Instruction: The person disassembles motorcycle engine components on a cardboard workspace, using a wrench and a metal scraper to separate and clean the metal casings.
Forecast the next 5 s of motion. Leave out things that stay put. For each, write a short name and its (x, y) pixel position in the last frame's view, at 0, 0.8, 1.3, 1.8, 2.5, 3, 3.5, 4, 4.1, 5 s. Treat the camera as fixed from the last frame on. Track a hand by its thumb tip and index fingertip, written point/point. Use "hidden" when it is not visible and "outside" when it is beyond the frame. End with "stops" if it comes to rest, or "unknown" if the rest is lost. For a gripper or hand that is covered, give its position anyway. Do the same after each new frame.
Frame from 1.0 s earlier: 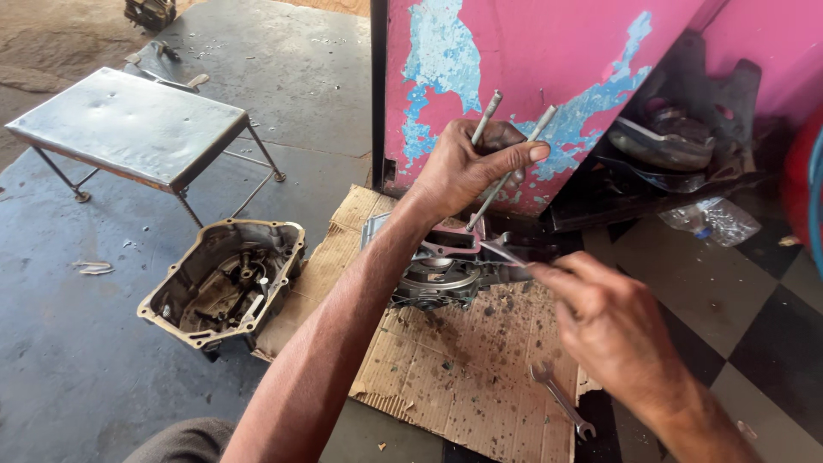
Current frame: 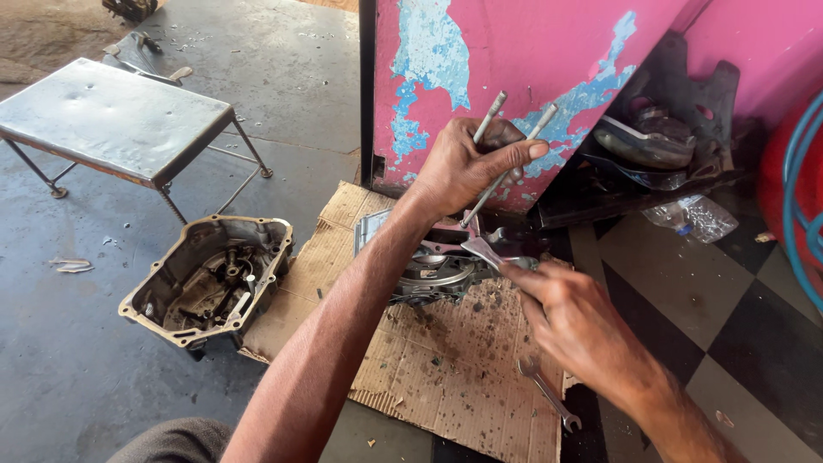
metal scraper: (499, 262) (500, 263) (503, 244) (503, 240) (508, 240) (506, 241) (511, 238) (502, 237) (503, 238) (498, 242)
left hand: (541, 151)/(526, 165) (535, 153)/(520, 163) (524, 154)/(512, 166) (531, 158)/(517, 167) (536, 161)/(518, 172) (529, 159)/(516, 170) (531, 156)/(521, 168) (528, 153)/(515, 161) (527, 153)/(514, 164) (534, 150)/(520, 163)
right hand: (524, 301)/(503, 263) (517, 291)/(507, 262) (523, 257)/(505, 236) (521, 258)/(510, 237) (527, 256)/(512, 236) (524, 255)/(506, 235) (528, 256)/(503, 233) (521, 256)/(504, 235) (521, 255)/(500, 236) (510, 262)/(494, 239)

